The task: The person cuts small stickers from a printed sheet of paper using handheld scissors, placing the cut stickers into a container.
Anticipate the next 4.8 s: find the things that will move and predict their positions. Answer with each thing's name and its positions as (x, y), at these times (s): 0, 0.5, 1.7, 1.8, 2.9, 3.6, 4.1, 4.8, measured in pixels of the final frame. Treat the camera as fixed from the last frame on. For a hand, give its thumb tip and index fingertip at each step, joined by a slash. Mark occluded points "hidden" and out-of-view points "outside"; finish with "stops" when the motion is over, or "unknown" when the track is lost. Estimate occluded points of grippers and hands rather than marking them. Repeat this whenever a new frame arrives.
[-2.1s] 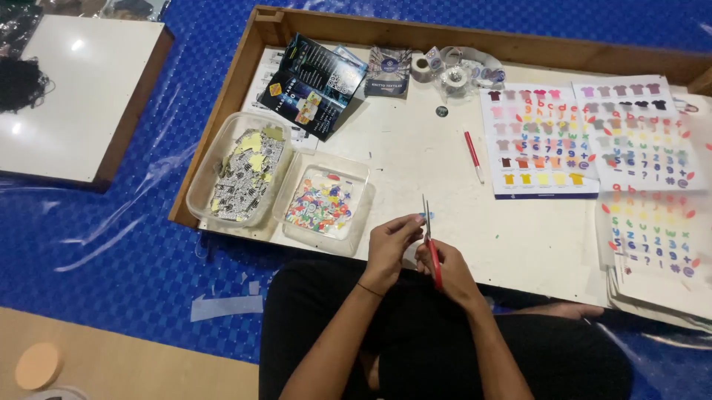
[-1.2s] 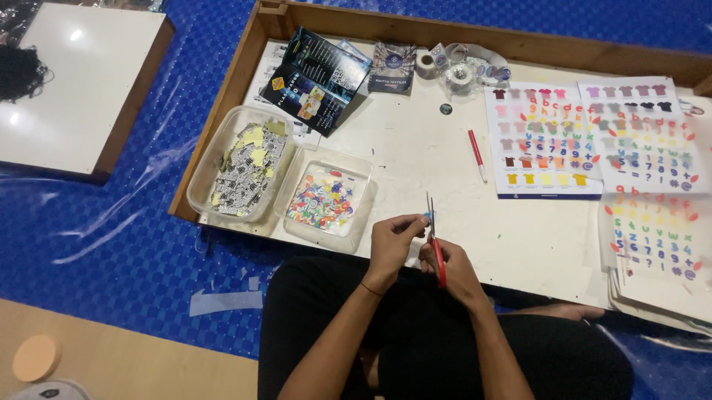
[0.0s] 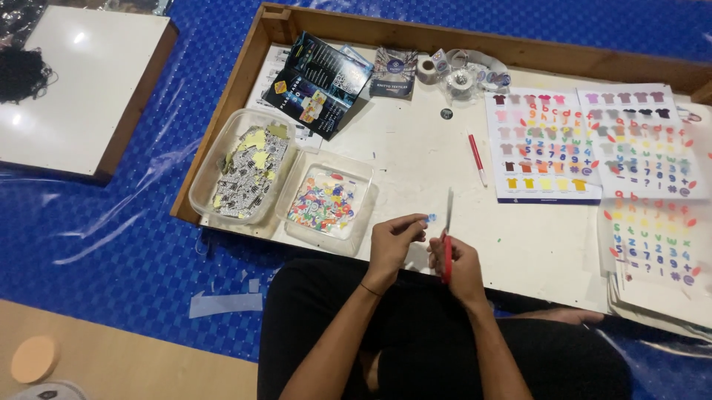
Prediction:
red-handled scissors: (447, 234) (473, 233) (436, 242) (436, 242) (433, 242) (466, 237) (474, 234) (440, 244)
small blue letter sticker: (429, 220) (443, 235) (432, 222) (432, 222) (429, 224) (437, 238) (441, 237) (433, 225)
left hand: (423, 225)/(425, 217) (433, 233)/(434, 227) (431, 227)/(433, 225) (433, 228)/(434, 225) (426, 226)/(427, 226) (436, 240)/(433, 239) (434, 237)/(432, 234) (425, 228)/(427, 228)
right hand: (430, 240)/(428, 255) (448, 238)/(445, 247) (421, 243)/(422, 265) (420, 243)/(422, 266) (419, 249)/(425, 272) (437, 244)/(439, 245) (446, 240)/(447, 245) (433, 243)/(420, 262)

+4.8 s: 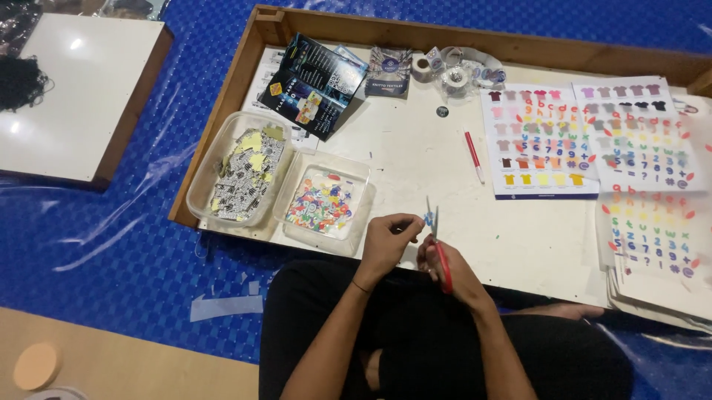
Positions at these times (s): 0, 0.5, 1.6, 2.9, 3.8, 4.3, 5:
red-handled scissors: (436, 240) (432, 242) (431, 242) (426, 246) (452, 242) (447, 241) (451, 236)
small blue letter sticker: (428, 221) (427, 222) (425, 223) (412, 212) (434, 234) stops
left hand: (421, 225)/(423, 224) (421, 226)/(422, 225) (419, 226)/(421, 225) (407, 218)/(411, 216) (430, 234)/(430, 233) (429, 233)/(431, 238) (428, 230)/(427, 233)
right hand: (430, 240)/(418, 258) (422, 245)/(418, 264) (419, 247)/(430, 276) (414, 257)/(421, 273) (436, 238)/(438, 236) (433, 240)/(435, 238) (430, 243)/(432, 241)

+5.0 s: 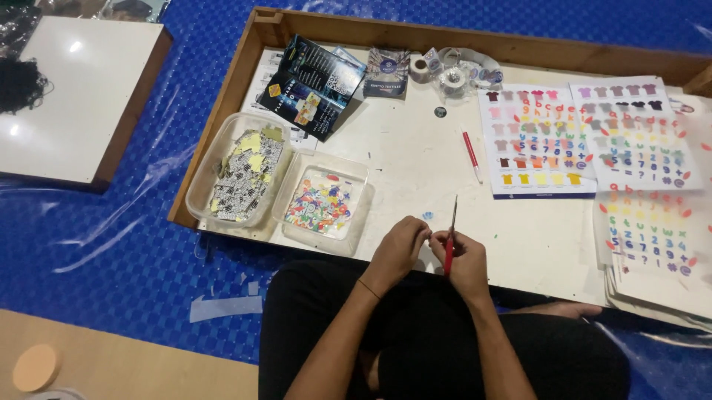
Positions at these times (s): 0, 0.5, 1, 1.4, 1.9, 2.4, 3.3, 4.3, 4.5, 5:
red-handled scissors: (451, 236) (469, 229) (465, 229) (465, 229) (434, 239) (434, 239) (432, 243) (432, 242) (431, 243) (464, 231)
small blue letter sticker: (431, 234) (438, 229) (436, 231) (435, 231) (428, 218) (430, 222) (429, 224) (428, 224) (428, 225) (423, 231)
right hand: (429, 243)/(432, 241) (440, 234)/(441, 239) (439, 235)/(440, 241) (439, 235)/(440, 241) (425, 237)/(419, 263) (422, 240)/(421, 265) (421, 243)/(424, 270) (420, 245)/(424, 270) (420, 245)/(424, 271) (435, 236)/(434, 241)

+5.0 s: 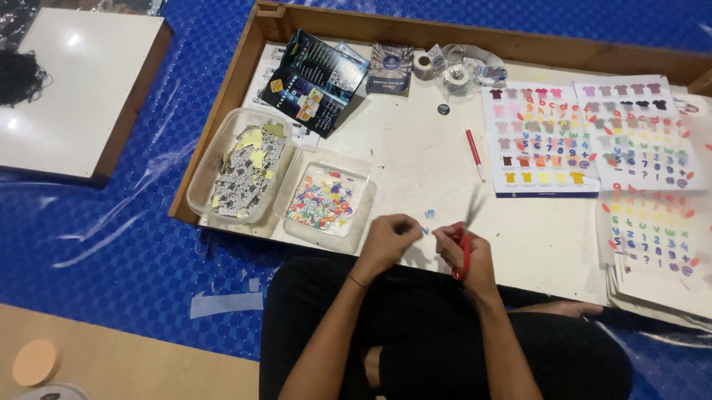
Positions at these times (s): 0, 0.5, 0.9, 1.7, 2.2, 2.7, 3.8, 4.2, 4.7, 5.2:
red-handled scissors: (466, 230) (473, 227) (471, 229) (437, 239) stops
small blue letter sticker: (425, 230) (437, 233) (435, 235) (431, 217) stops
left hand: (420, 232)/(420, 229) (429, 233)/(427, 230) (430, 235)/(430, 235) (428, 219)/(428, 222) (429, 220)/(428, 221) (426, 218)/(429, 221) (423, 219)/(426, 220) stops
right hand: (437, 235)/(435, 240) (442, 234)/(442, 239) (440, 236)/(442, 240) (426, 241)/(422, 266) stops

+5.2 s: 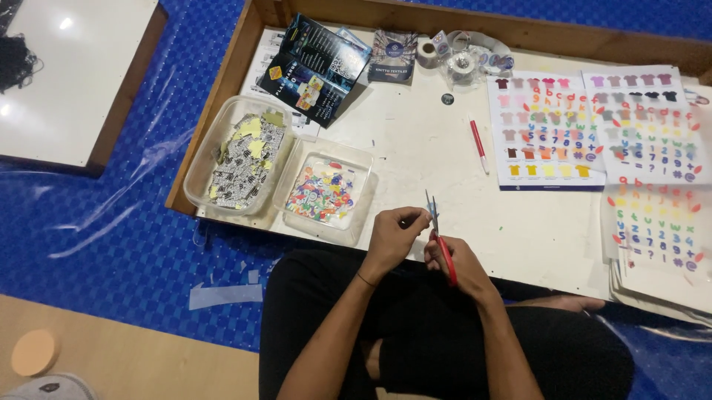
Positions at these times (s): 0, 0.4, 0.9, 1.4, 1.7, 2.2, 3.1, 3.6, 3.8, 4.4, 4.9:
red-handled scissors: (438, 234) (438, 235) (437, 235) (438, 235) (438, 235) (439, 235) (443, 234) (461, 233) (460, 232) (448, 230) (440, 230)
small blue letter sticker: (433, 213) (432, 214) (433, 214) (434, 215) (435, 216) (435, 217) (406, 198) (438, 221) (439, 222) (438, 225) (427, 213)
left hand: (426, 218)/(428, 218) (426, 218)/(428, 218) (426, 217)/(427, 218) (426, 218)/(428, 219) (427, 219)/(429, 220) (428, 220)/(429, 221) (404, 202)/(405, 201) (435, 222)/(436, 219) (436, 226)/(436, 222) (432, 225)/(434, 227) (430, 228)/(432, 228)
right hand: (429, 237)/(426, 262) (426, 237)/(424, 262) (426, 239)/(432, 268) (425, 238)/(430, 266) (428, 237)/(429, 265) (426, 237)/(427, 264) (425, 245)/(435, 261) (437, 227)/(441, 223) (439, 227)/(442, 225) stops

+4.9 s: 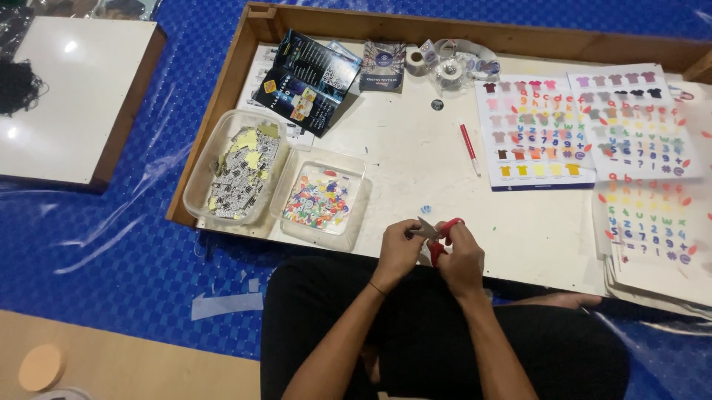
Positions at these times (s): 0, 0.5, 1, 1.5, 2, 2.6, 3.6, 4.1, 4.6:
red-handled scissors: (435, 234) (452, 228) (471, 222) (475, 237) (468, 235) (457, 233) stops
small blue letter sticker: (421, 218) (409, 205) (344, 187) hidden hidden hidden hidden hidden hidden
left hand: (426, 232)/(427, 232) (402, 208)/(406, 208) (346, 188)/(342, 183) (397, 208)/(399, 201) (421, 217)/(422, 204) (416, 216)/(420, 204) (399, 217)/(406, 205) (418, 218)/(418, 210) (414, 212)/(416, 208)
right hand: (433, 237)/(436, 233) (441, 227)/(446, 231) (469, 235)/(478, 231) (477, 261)/(485, 252) (472, 256)/(479, 254) (461, 254)/(470, 247) (461, 258)/(467, 252) (459, 255)/(466, 250) (462, 256)/(471, 246)

